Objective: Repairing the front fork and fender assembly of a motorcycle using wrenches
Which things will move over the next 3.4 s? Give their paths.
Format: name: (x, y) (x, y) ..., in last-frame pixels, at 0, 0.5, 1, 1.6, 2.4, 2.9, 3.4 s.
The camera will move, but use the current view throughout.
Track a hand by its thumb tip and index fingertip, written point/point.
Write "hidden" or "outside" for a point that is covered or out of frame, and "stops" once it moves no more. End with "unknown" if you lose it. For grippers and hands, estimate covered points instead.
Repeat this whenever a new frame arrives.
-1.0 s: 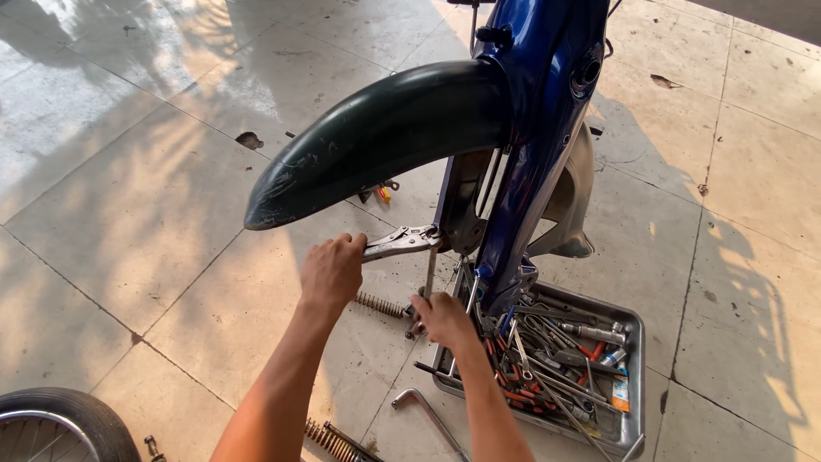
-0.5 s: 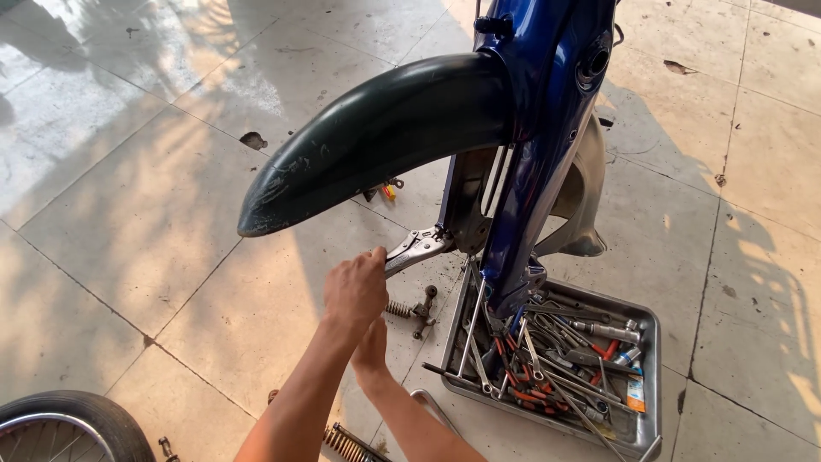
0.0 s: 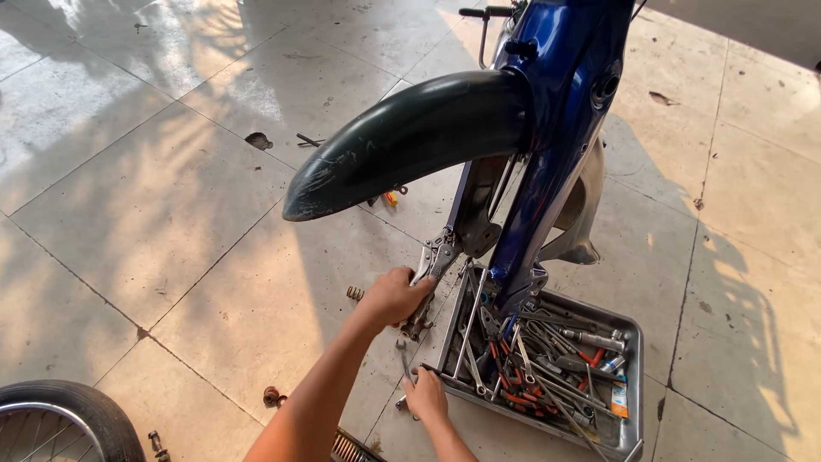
silver locking pliers: (431, 267) (432, 259) (433, 260) (426, 257) (403, 228) stops
left hand: (430, 280)/(414, 299) (433, 255)/(428, 267) (432, 260)/(433, 270) (428, 262)/(414, 280) (371, 230)/(371, 234) (364, 231)/(369, 233) (354, 238)/(368, 233)
right hand: (407, 379)/(415, 373) (426, 282)/(422, 279) (429, 284)/(428, 275) (400, 289)/(389, 278) (386, 354)/(380, 335) (401, 351)/(395, 333) (539, 375)/(541, 365)

